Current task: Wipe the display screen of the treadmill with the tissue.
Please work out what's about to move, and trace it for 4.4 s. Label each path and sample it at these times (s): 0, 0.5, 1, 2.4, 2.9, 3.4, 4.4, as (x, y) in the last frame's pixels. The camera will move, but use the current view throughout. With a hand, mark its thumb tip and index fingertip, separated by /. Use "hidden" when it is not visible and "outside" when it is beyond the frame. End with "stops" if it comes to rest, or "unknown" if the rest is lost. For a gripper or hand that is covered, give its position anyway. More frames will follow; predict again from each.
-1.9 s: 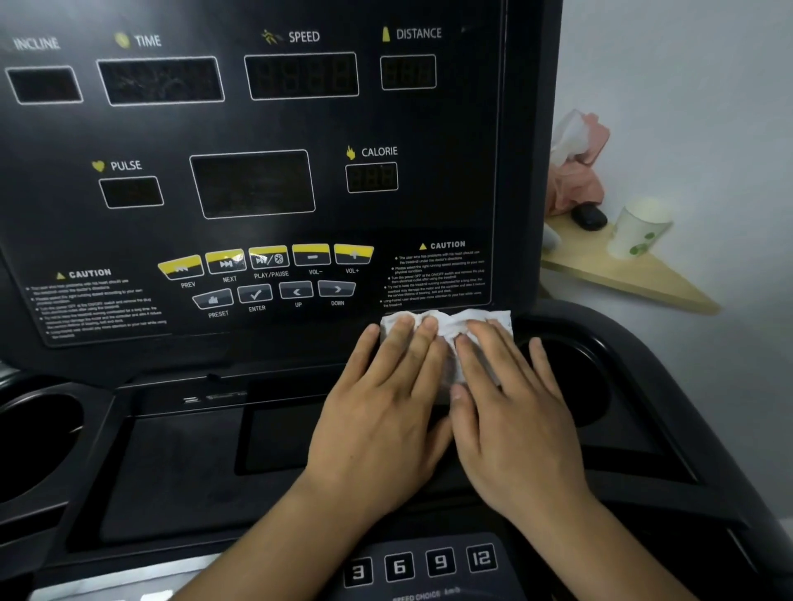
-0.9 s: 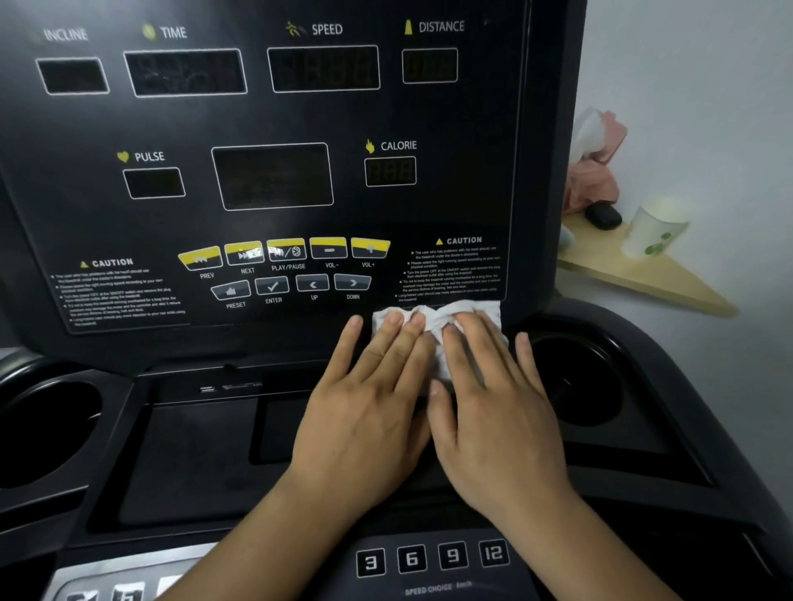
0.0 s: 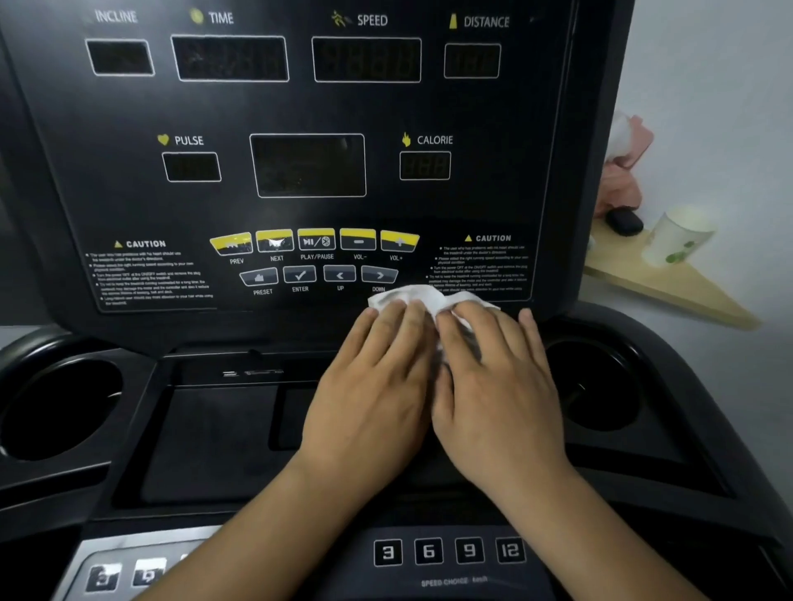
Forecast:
white tissue: (434, 307) (425, 328) (419, 314) (438, 312) (499, 314) (405, 329) (343, 328)
left hand: (421, 365)/(423, 316) (407, 371)/(411, 337) (396, 363)/(402, 317) (427, 351)/(428, 314) (481, 352)/(483, 318) (371, 377)/(382, 332) (315, 370)/(325, 324)
right hand: (444, 368)/(445, 319) (442, 384)/(441, 336) (438, 372)/(441, 317) (451, 367)/(449, 314) (516, 362)/(509, 314) (423, 390)/(427, 328) (354, 376)/(363, 316)

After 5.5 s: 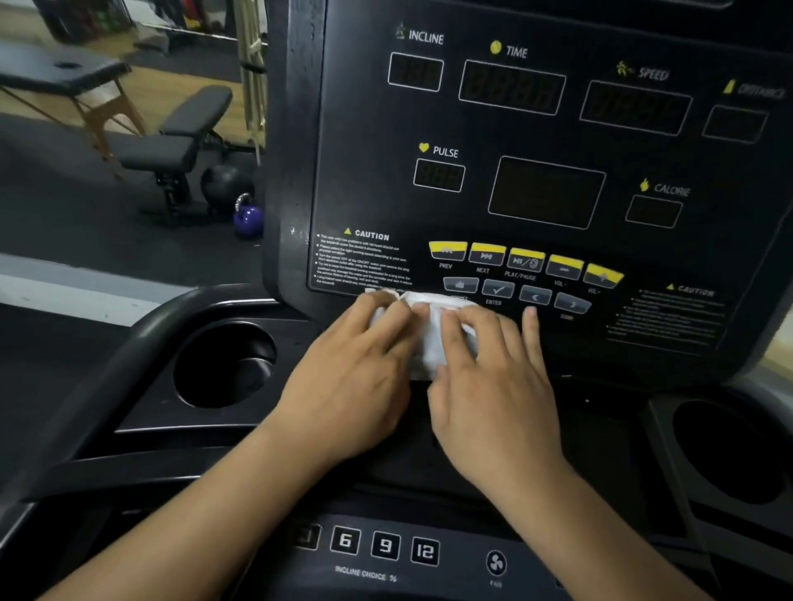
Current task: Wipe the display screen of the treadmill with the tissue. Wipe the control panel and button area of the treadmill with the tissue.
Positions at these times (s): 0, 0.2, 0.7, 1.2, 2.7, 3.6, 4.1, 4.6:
white tissue: (429, 325) (414, 337) (368, 322) (336, 321) (330, 325) (331, 314) (377, 354) (375, 430)
left hand: (390, 363)/(397, 320) (378, 376)/(391, 330) (324, 351)/(335, 303) (295, 357)/(304, 322) (302, 355)/(317, 303) (303, 290)/(314, 275) (354, 397)/(353, 341) (309, 391)/(336, 400)
right hand: (445, 378)/(452, 317) (427, 383)/(430, 330) (387, 360)/(390, 318) (342, 381)/(356, 327) (321, 387)/(348, 339) (380, 287)/(361, 291) (399, 326)/(406, 295) (426, 415)/(432, 394)

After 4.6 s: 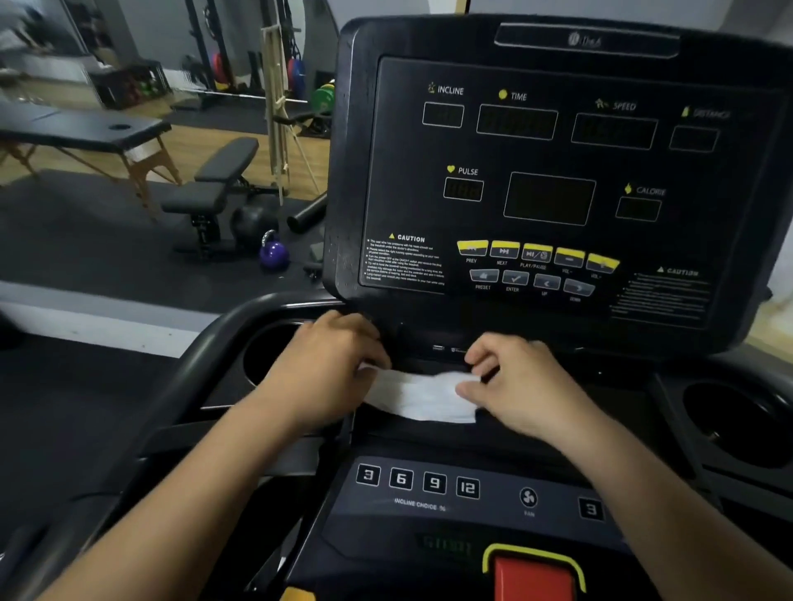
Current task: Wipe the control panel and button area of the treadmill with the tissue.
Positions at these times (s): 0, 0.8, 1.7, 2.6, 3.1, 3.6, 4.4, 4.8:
white tissue: (419, 395) (425, 390) (416, 376) (415, 379) (390, 372) (387, 372) (392, 365) (401, 359)
left hand: (363, 364)/(385, 371) (415, 434)/(403, 412) (414, 410)/(407, 396) (404, 408)/(386, 425) (407, 416)/(380, 444) (397, 423)/(383, 436) (375, 427)/(385, 431) (397, 415)/(389, 414)
right hand: (461, 382)/(465, 365) (435, 427)/(425, 383) (428, 405)/(415, 372) (434, 400)/(406, 378) (407, 414)/(371, 386) (402, 402)/(371, 367) (416, 396)/(385, 359) (419, 394)/(388, 359)

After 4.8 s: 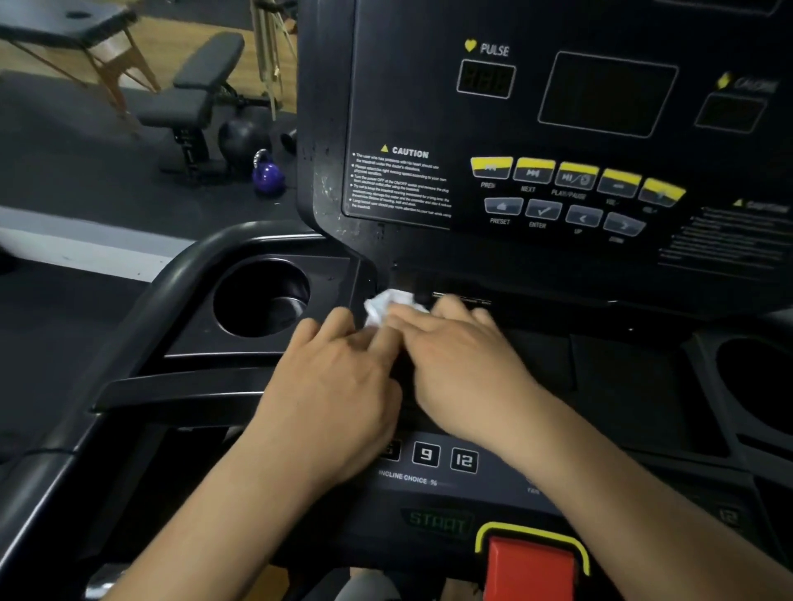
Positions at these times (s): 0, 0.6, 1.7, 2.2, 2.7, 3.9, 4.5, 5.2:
white tissue: (390, 309) (415, 341) (414, 341) (410, 326) (413, 321) (402, 361) (399, 343) (375, 316)
left hand: (383, 376)/(375, 372) (397, 369)/(373, 380) (415, 405)/(403, 375) (405, 365)/(397, 358) (412, 364)/(402, 356) (413, 405)/(406, 398) (431, 390)/(403, 382) (394, 404)/(375, 397)
right hand: (411, 350)/(376, 308) (450, 388)/(421, 360) (452, 402)/(422, 380) (459, 368)/(407, 333) (439, 375)/(407, 341) (442, 409)/(396, 372) (430, 393)/(391, 347) (388, 342)/(366, 334)

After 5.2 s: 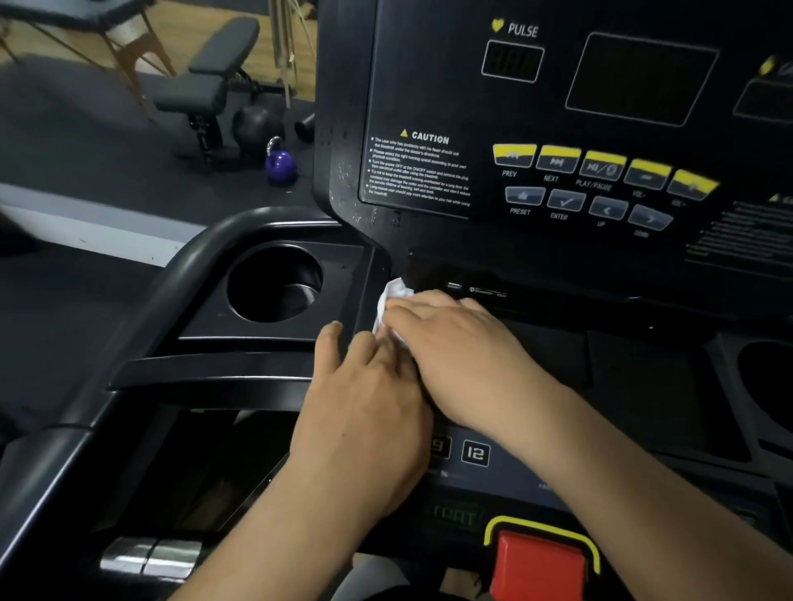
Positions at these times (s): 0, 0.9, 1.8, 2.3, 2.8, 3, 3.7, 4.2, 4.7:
white tissue: (390, 305) (419, 328) (417, 324) (416, 352) (408, 326) (424, 352) (434, 347) (432, 318) (429, 369)
left hand: (407, 394)/(387, 386) (428, 385)/(400, 374) (381, 403)/(407, 388) (417, 411)/(393, 392) (417, 383)/(406, 377) (410, 381)/(393, 366) (417, 378)/(394, 392) (423, 356)/(404, 355) (429, 400)/(404, 403)
right hand: (403, 332)/(381, 323) (457, 360)/(425, 330) (458, 365)/(427, 350) (479, 405)/(439, 373) (456, 396)/(431, 366) (473, 427)/(463, 398) (453, 381)/(429, 358) (466, 345)/(437, 314) (489, 439)/(442, 412)

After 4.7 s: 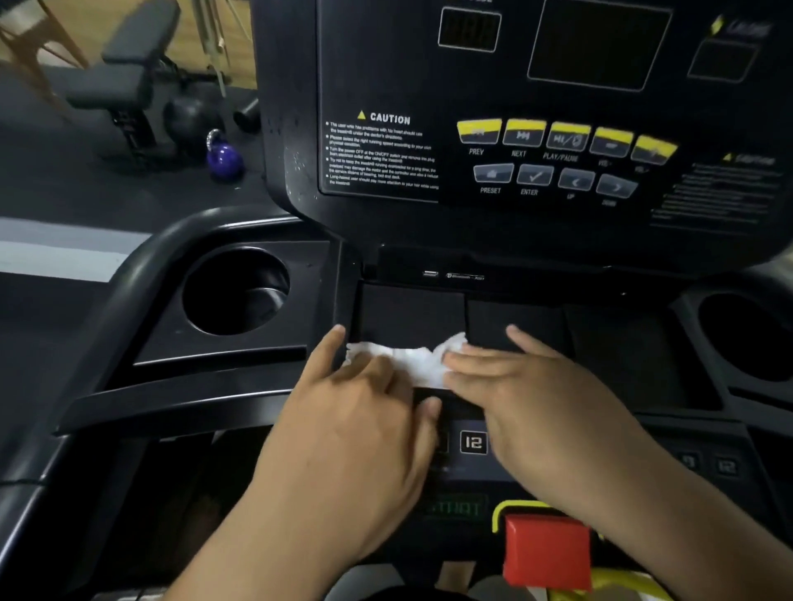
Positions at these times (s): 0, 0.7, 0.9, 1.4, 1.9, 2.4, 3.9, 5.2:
white tissue: (416, 363) (439, 363) (499, 373) (643, 374) (641, 362) (645, 345) (709, 364) (326, 481)
left hand: (422, 396)/(394, 401) (472, 415)/(446, 405) (523, 416)/(491, 409) (682, 440)/(626, 402) (692, 410)/(619, 412) (693, 384)/(610, 343) (664, 358)/(676, 365) outside/(336, 537)
right hand: (486, 425)/(435, 404) (509, 396)/(467, 393) (575, 405)/(520, 381) (702, 416)/(653, 390) (703, 406)/(650, 366) (711, 386)/(658, 331) (713, 380)/(712, 376) (375, 563)/(340, 467)

